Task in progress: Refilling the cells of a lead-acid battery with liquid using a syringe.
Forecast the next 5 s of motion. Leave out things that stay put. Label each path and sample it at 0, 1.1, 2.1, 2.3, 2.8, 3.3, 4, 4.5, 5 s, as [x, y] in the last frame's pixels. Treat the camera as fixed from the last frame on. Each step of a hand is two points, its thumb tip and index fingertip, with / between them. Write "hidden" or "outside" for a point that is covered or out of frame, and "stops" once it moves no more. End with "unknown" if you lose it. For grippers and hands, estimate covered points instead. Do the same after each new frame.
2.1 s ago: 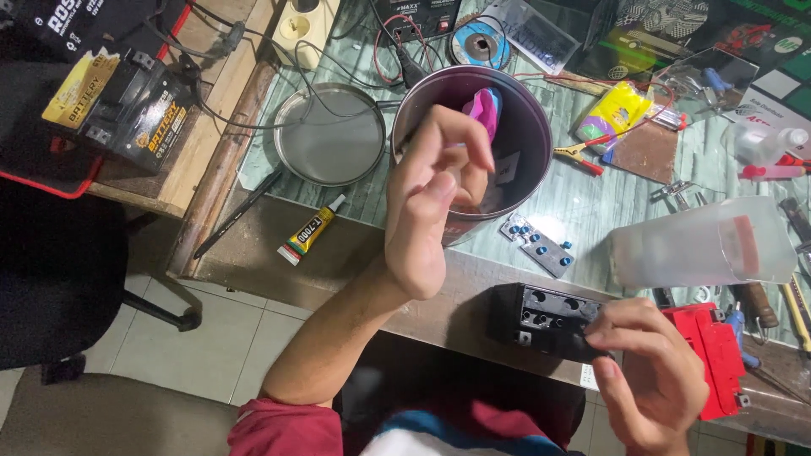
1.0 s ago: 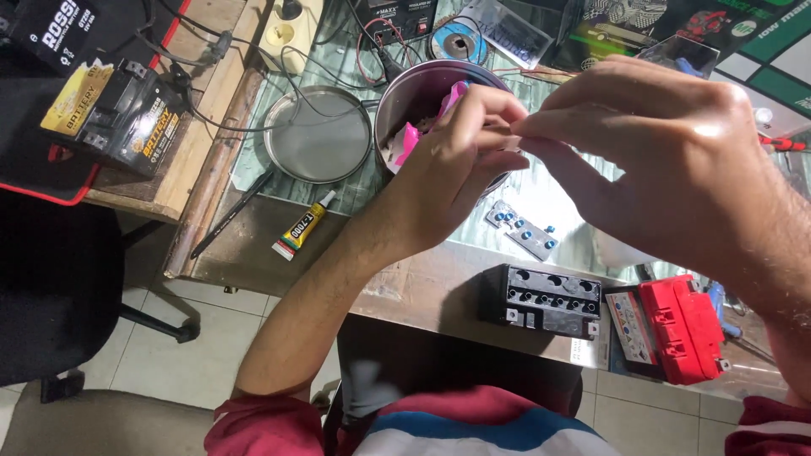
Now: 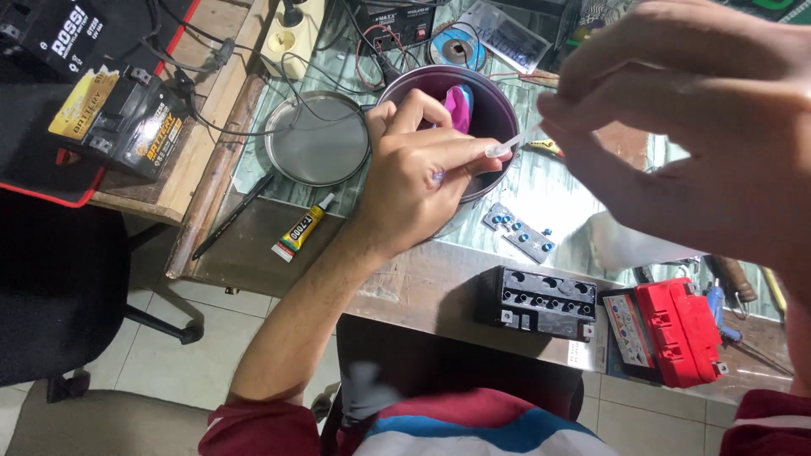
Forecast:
small clear plastic syringe: [504, 148] [485, 158] [491, 163] [490, 163] [488, 171] [492, 167] [500, 167] [495, 173] [509, 177]
left hand: [494, 155]/[505, 146] [495, 159]/[499, 161] [490, 160]/[494, 161] [486, 166]/[500, 162] [486, 163]/[510, 161] [493, 163]/[506, 166] [466, 154]/[502, 152] [463, 162]/[495, 154] [497, 182]/[519, 165]
right hand: [525, 108]/[567, 136] [488, 157]/[504, 170] [507, 149]/[535, 169] [502, 156]/[516, 172] [498, 171]/[523, 180] [494, 170]/[519, 185] [530, 163]/[551, 188] [524, 176]/[539, 192] [505, 209]/[525, 205]

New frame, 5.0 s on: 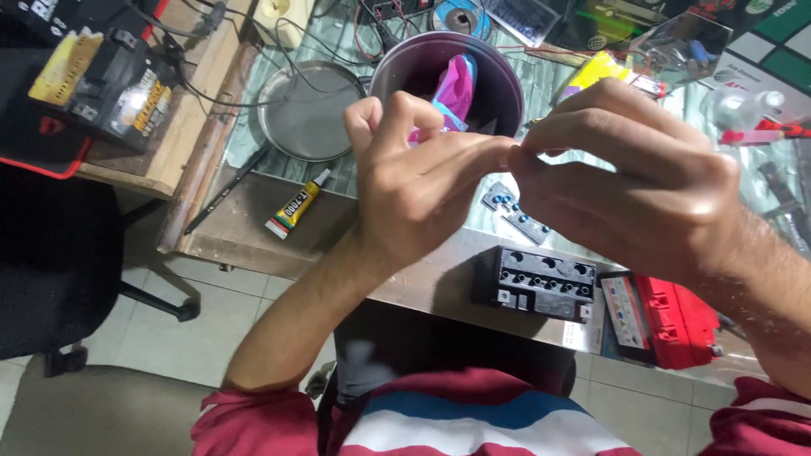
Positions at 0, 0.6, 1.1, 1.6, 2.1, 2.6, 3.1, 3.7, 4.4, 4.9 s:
small clear plastic syringe: [512, 152] [588, 183] [569, 273] [553, 267] [546, 267] [540, 271] [545, 275] [544, 276] stops
left hand: [499, 157]/[523, 140] [571, 190]/[580, 171] [571, 272]/[570, 268] [554, 266]/[550, 267] [548, 266]/[545, 265] [543, 272]/[539, 270] [536, 267]/[544, 271] [529, 262]/[540, 277] [532, 264]/[541, 275] [533, 269]/[545, 274]
right hand: [507, 186]/[528, 181] [562, 226]/[583, 229] [567, 274]/[598, 292] [552, 269]/[575, 283] [545, 268]/[565, 281] [540, 270]/[562, 285] [550, 272]/[576, 287] [551, 283]/[593, 301] [535, 284]/[560, 297] [543, 279]/[565, 282]

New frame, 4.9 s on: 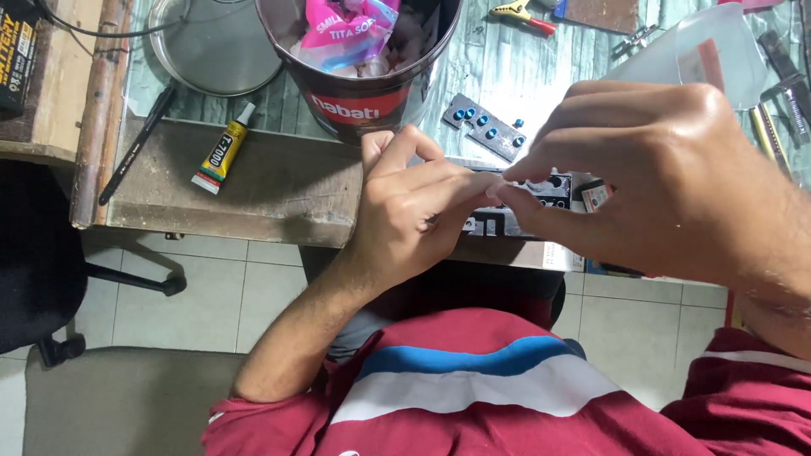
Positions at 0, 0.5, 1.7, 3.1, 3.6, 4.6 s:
left hand: [486, 180]/[502, 185] [490, 184]/[501, 180] [472, 177]/[489, 207] [489, 190]/[502, 185] [491, 194]/[499, 189] [490, 193]/[508, 192]
right hand: [497, 189]/[523, 189] [516, 183]/[528, 187] [541, 179]/[523, 203] [527, 180]/[498, 203] [517, 209]/[494, 213] [535, 188]/[582, 213]

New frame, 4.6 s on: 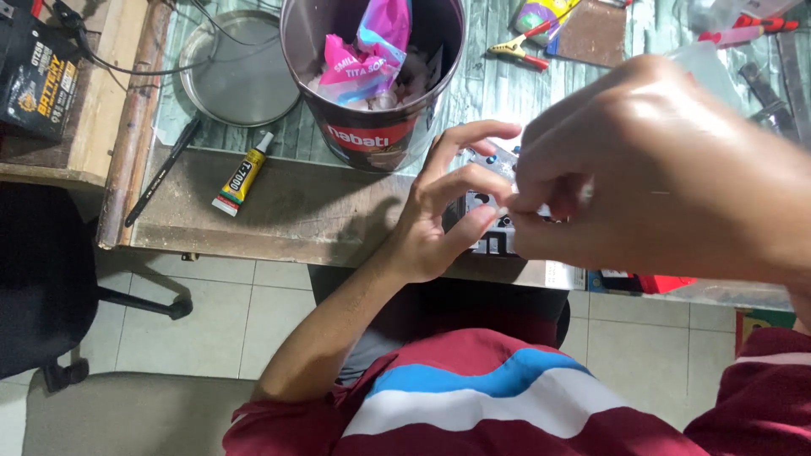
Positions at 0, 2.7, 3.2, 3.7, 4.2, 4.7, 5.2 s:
small clear plastic syringe: [504, 210] [511, 206] [541, 197] [513, 135] [441, 76] [438, 64] [430, 49]
left hand: [492, 208]/[508, 208] [487, 206]/[508, 208] [487, 224]/[521, 180] [518, 118]/[503, 89] [427, 69]/[443, 49] [405, 73]/[429, 51] [419, 43]/[424, 29]
right hand: [531, 201]/[573, 223] [530, 212]/[524, 186] [579, 187]/[576, 176] [626, 211]/[637, 207] [507, 166]/[488, 134] [435, 81]/[443, 91] [431, 50]/[442, 29]

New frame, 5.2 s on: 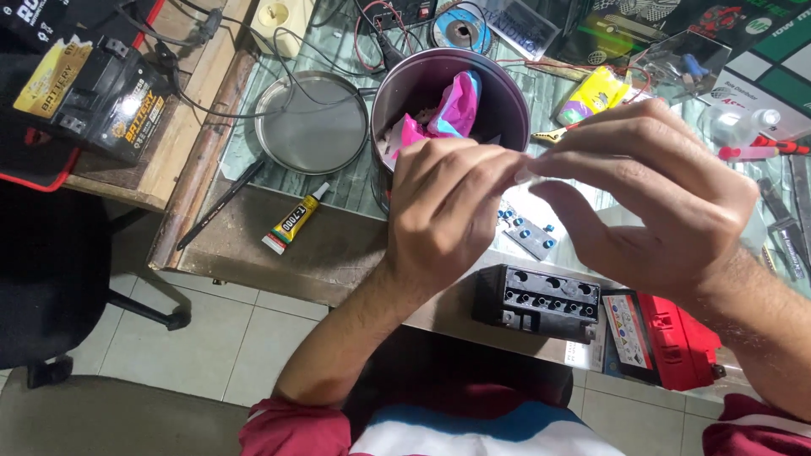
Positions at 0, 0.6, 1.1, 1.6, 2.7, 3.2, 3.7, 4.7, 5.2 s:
small clear plastic syringe: [522, 174] [526, 162] [528, 170] [524, 175] [521, 183] [524, 196] [512, 186] [613, 311] [596, 308]
left hand: [509, 162]/[517, 154] [503, 154]/[517, 162] [492, 158]/[518, 162] [507, 164]/[516, 172] [509, 172]/[519, 182] [514, 179]/[518, 187] [508, 180]/[511, 176] [592, 308]/[596, 293] [595, 311]/[606, 298]
right hand: [526, 178]/[540, 165] [553, 126]/[562, 160] [572, 129]/[575, 172] [547, 165]/[554, 185] [539, 180]/[543, 202] [538, 204]/[549, 218] [515, 192]/[535, 203] [587, 315]/[582, 296] [576, 315]/[568, 298]

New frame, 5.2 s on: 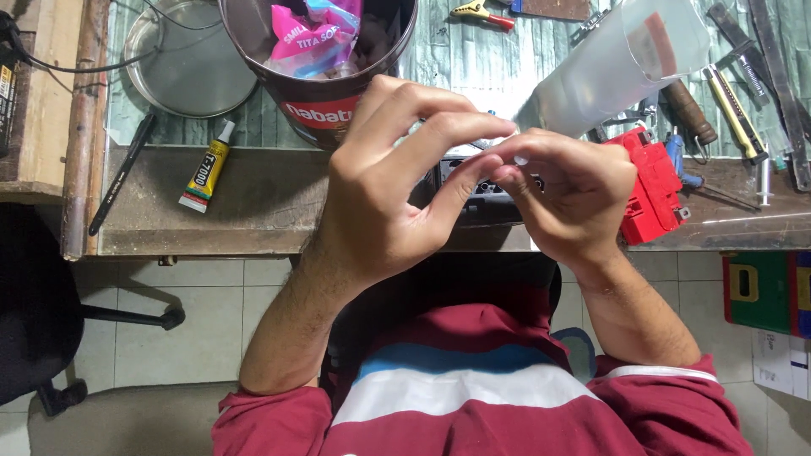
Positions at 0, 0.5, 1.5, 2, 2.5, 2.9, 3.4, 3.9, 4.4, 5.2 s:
left hand: [496, 148]/[503, 129] [503, 150]/[526, 134] [497, 157]/[505, 151] [499, 139]/[501, 142] [497, 130]/[504, 150] [495, 130]/[509, 144] [496, 126]/[505, 149] [485, 144]/[501, 153] [514, 127]/[516, 148] [513, 133]/[516, 150]
right hand: [496, 173]/[492, 162] [499, 174]/[507, 151] [482, 175]/[484, 161] [491, 173]/[503, 180] [488, 168]/[506, 177] [489, 171]/[507, 175] [492, 171]/[505, 176] [494, 168]/[508, 181] [495, 174]/[514, 178] [505, 171]/[501, 175]

